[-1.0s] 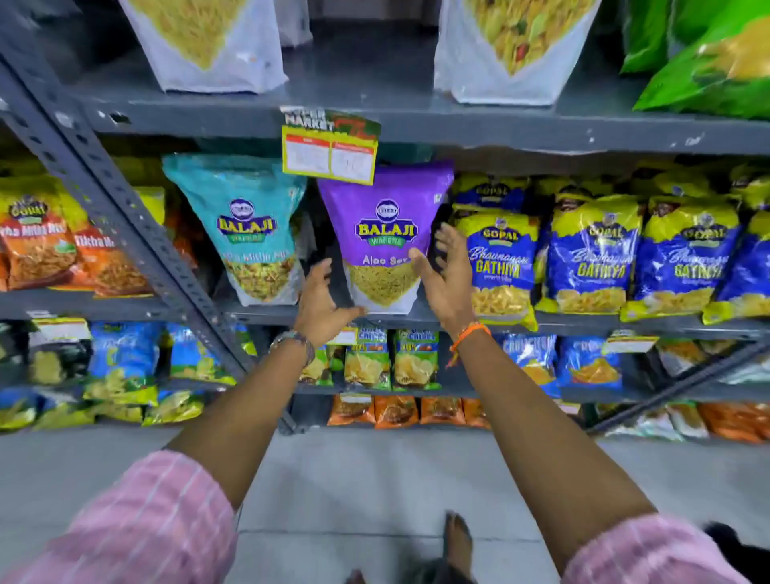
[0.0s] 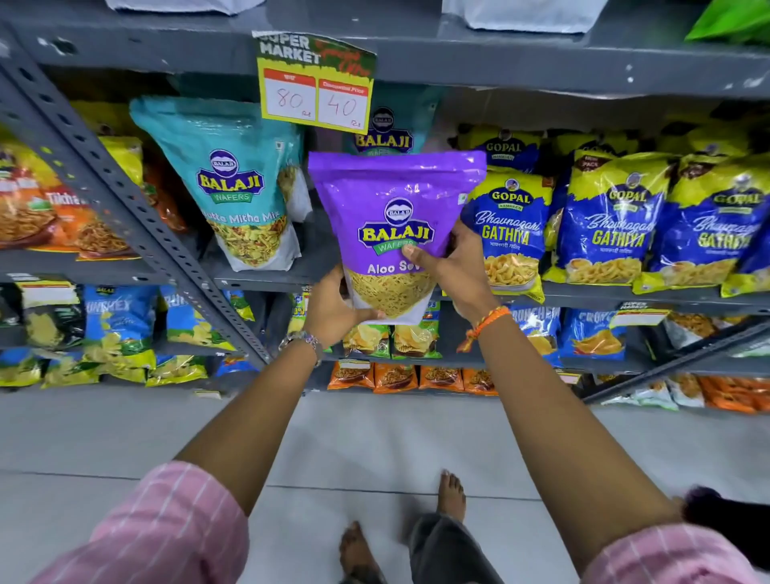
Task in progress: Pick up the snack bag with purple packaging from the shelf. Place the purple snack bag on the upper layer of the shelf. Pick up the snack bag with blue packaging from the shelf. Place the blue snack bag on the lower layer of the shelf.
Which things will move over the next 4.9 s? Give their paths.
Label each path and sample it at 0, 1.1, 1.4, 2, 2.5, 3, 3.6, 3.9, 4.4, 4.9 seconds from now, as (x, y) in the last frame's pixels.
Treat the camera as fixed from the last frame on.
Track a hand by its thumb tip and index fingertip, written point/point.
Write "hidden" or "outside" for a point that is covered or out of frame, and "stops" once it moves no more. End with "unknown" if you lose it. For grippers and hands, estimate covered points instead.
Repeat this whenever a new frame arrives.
purple Balaji Aloo Sev bag: (395, 237) outside outside outside outside stops
teal-blue Balaji Khatta Mitha bag: (525, 12) (525, 12) (525, 12) (525, 12) outside outside outside (560, 121) (398, 285) (386, 190)
left hand: (387, 317)/(363, 274) outside outside outside outside outside (660, 90)/outside (528, 320)/(460, 189) (408, 372)/(376, 316) (395, 263)/(358, 214)
right hand: (405, 250)/(422, 228) outside outside outside outside outside outside (616, 114)/(665, 2) (408, 284)/(427, 235) (396, 197)/(408, 153)

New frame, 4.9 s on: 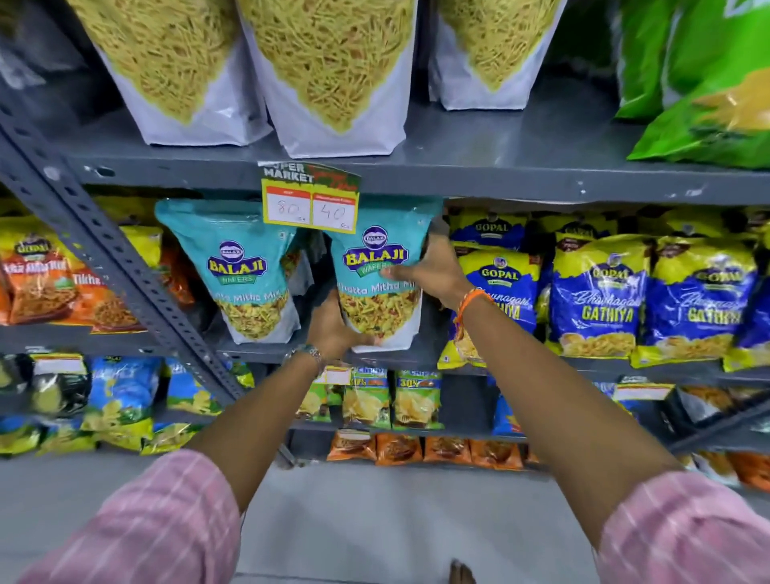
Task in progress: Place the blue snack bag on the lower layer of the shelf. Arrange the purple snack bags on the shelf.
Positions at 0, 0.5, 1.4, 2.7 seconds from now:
purple Balaji Aloo Sev bag: (331, 54) (331, 54) (331, 54) outside
left hand: (387, 340)/(354, 290) (376, 335)/(351, 291) (272, 146)/(219, 104) (505, 115)/(432, 61)
right hand: (388, 279)/(397, 241) (394, 271)/(415, 244) (429, 71)/(469, 25) outside

